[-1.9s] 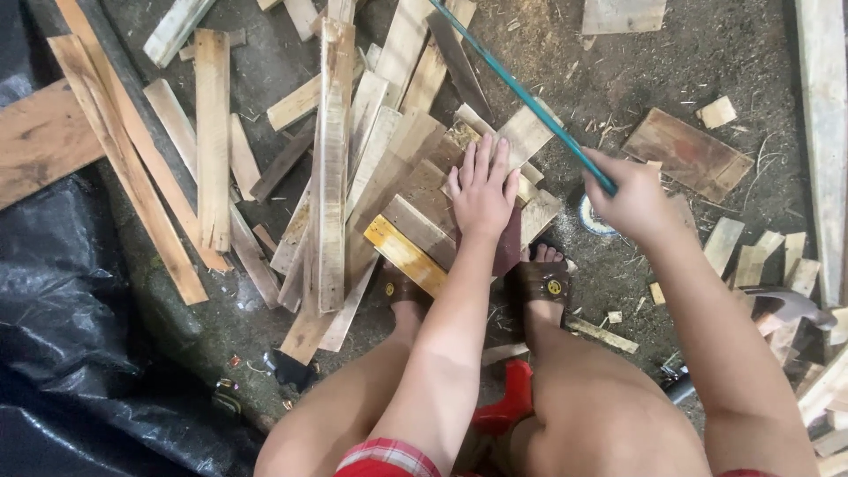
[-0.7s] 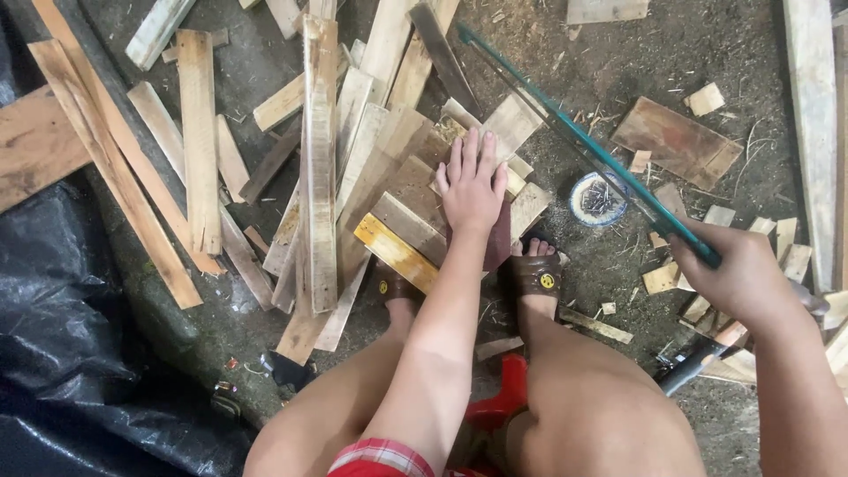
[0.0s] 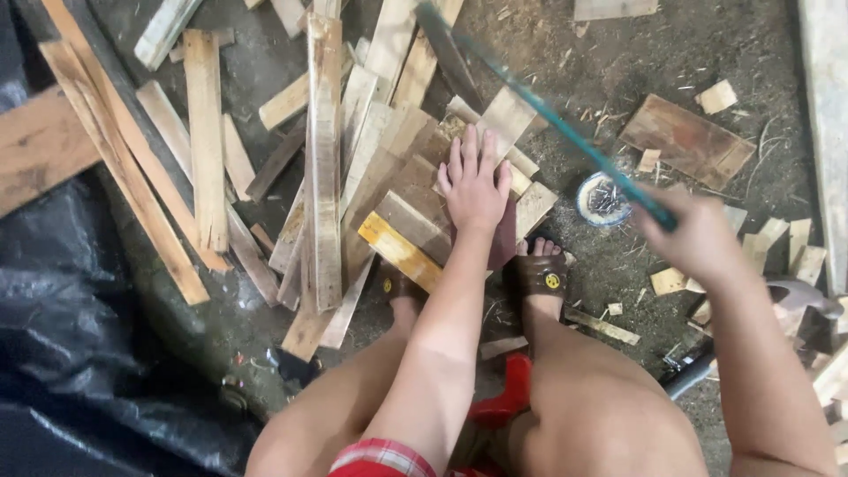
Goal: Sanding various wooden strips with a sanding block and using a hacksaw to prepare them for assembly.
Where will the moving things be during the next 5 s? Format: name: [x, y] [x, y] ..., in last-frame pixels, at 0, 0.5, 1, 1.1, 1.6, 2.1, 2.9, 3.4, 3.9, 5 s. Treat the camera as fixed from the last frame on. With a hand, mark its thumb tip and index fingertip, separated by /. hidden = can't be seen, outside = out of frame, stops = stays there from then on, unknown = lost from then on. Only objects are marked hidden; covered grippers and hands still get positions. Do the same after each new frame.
teal hacksaw: [546, 117] [529, 100] [511, 88] [505, 91] [562, 126] [552, 103] [547, 96] [553, 86] [556, 125] [522, 134]
short wide pale plank: [488, 140] [487, 142] [487, 141] [488, 140] [489, 140] [489, 140] [488, 144] [488, 144] [486, 166] [479, 178]
left hand: [506, 164]/[488, 131] [502, 162]/[487, 131] [500, 162]/[487, 130] [499, 161]/[486, 130] [501, 160]/[483, 129] [502, 161]/[484, 130] [500, 162]/[484, 130] [500, 162]/[480, 130] [498, 179]/[483, 146] [507, 171]/[471, 141]
right hand: [647, 217]/[636, 188] [640, 194]/[625, 170] [601, 182]/[591, 157] [601, 183]/[593, 157] [678, 231]/[670, 215] [661, 178]/[647, 154] [658, 166]/[644, 146] [664, 168]/[651, 152] [631, 233]/[627, 214] [611, 230]/[606, 206]

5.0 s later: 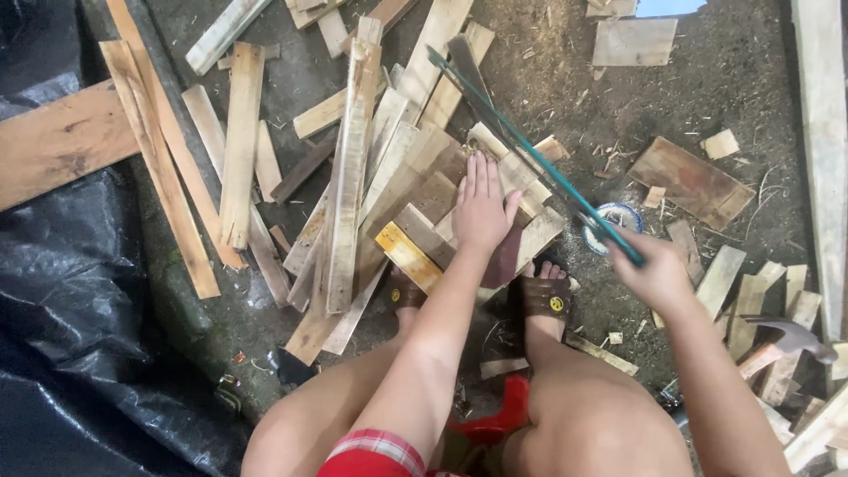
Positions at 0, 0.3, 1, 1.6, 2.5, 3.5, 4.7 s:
teal hacksaw: [535, 156] [490, 127] [493, 128] [551, 188] [568, 193] [556, 176] [495, 113]
right hand: [615, 253]/[611, 230] [574, 219]/[567, 198] [579, 222]/[572, 199] [644, 284]/[633, 255] [659, 297]/[654, 269] [651, 267]/[643, 242] [569, 200]/[566, 179]

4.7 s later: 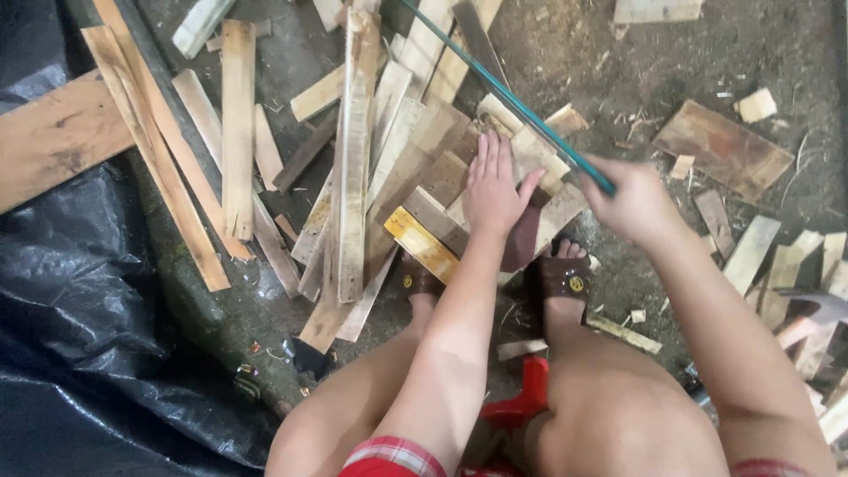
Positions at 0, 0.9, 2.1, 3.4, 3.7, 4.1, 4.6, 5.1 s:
teal hacksaw: [504, 93] [528, 121] [505, 108] [581, 169] [568, 150] [513, 111] [581, 163] [538, 134]
right hand: [585, 185]/[581, 162] [616, 213]/[605, 190] [584, 198]/[574, 173] [692, 261]/[680, 235] [661, 251]/[652, 226] [597, 210]/[591, 184] [679, 267]/[671, 242] [633, 237]/[622, 210]

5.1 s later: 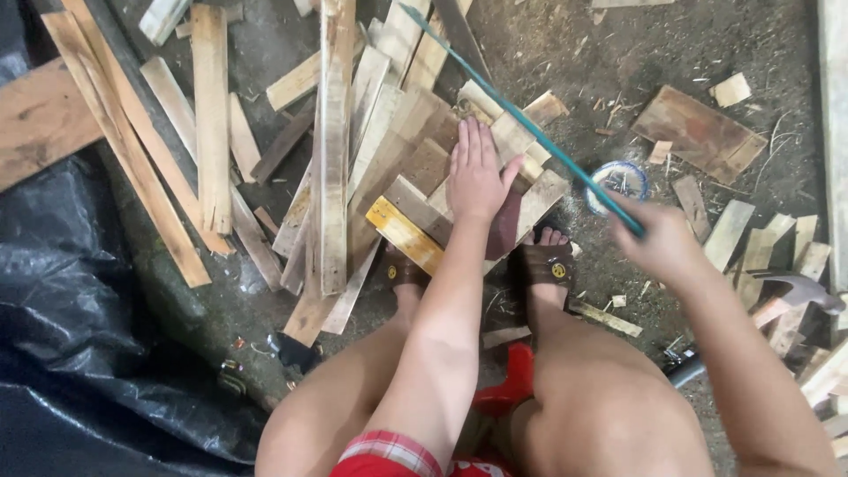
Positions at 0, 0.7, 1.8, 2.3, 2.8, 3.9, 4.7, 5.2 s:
teal hacksaw: [523, 122] [507, 93] [572, 162] [489, 81] [583, 176] [512, 100] [524, 127] [581, 178]
right hand: [619, 225]/[609, 197] [584, 189]/[576, 165] [665, 265]/[655, 234] [588, 179]/[577, 152] [677, 278]/[667, 246] [606, 200]/[596, 172] [613, 229]/[607, 199] [678, 288]/[667, 255]

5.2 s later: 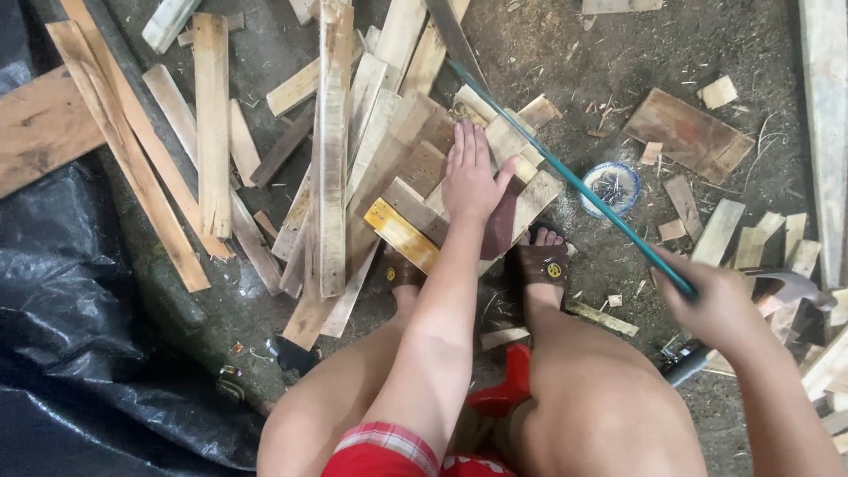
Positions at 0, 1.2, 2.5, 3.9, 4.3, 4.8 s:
teal hacksaw: [570, 179] [530, 136] [496, 102] [491, 78] [591, 70] [645, 94]
right hand: [667, 284]/[655, 252] [622, 230]/[611, 205] [588, 200]/[575, 174] [573, 169]/[571, 145] [642, 173]/[652, 143] [686, 223]/[701, 193]

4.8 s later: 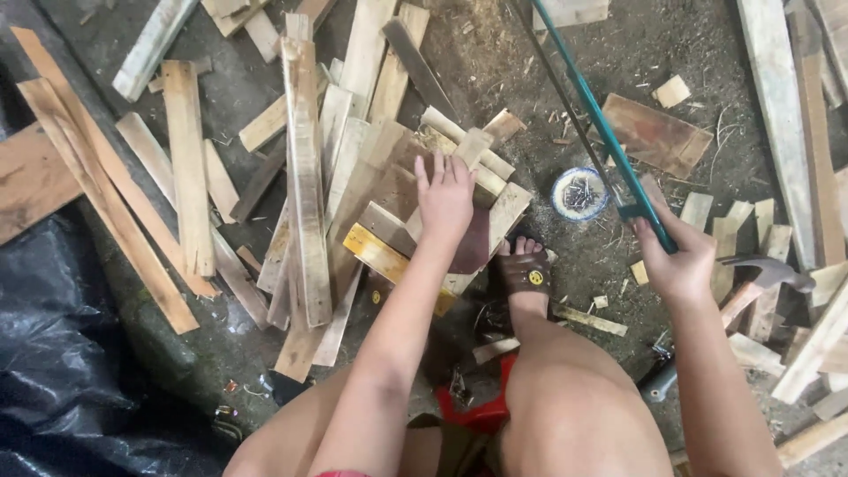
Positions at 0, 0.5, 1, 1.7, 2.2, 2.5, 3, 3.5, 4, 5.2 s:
teal hacksaw: [590, 113] [630, 124] [649, 136] [618, 135] stops
maroon sandpaper sheet with grey back: [470, 242] [470, 242] [470, 242] [470, 242] [457, 259] [474, 267] [490, 219] [488, 224] [508, 220] [479, 218]
short wide pale plank: [452, 183] [450, 194] [457, 200] [442, 203] stops
long thick pale wooden strip: [306, 179] [306, 179] [306, 179] [306, 179] [306, 179] [327, 174] [316, 155] [290, 173] [282, 181] [267, 186]
long greyish wooden strip: hidden hidden hidden hidden [297, 220] [297, 220] [297, 220] [297, 220] [297, 220] [292, 237]
left hand: [474, 171]/[454, 161] [471, 183]/[454, 171] [478, 206]/[458, 178] [321, 254]/[319, 254] [291, 272]/[283, 271] [319, 257]/[303, 260] [352, 267]/[292, 241] [289, 279]/[268, 264] [269, 255]/[250, 245] [290, 320]/[288, 342]
right hand: [642, 227]/[651, 198] [669, 238]/[679, 215] [638, 243]/[660, 208] [575, 242]/[579, 209] [496, 270]/[471, 257] [503, 261]/[482, 250] [511, 206]/[507, 180] [509, 211]/[504, 193] [532, 208]/[527, 190] [509, 253]/[494, 227]

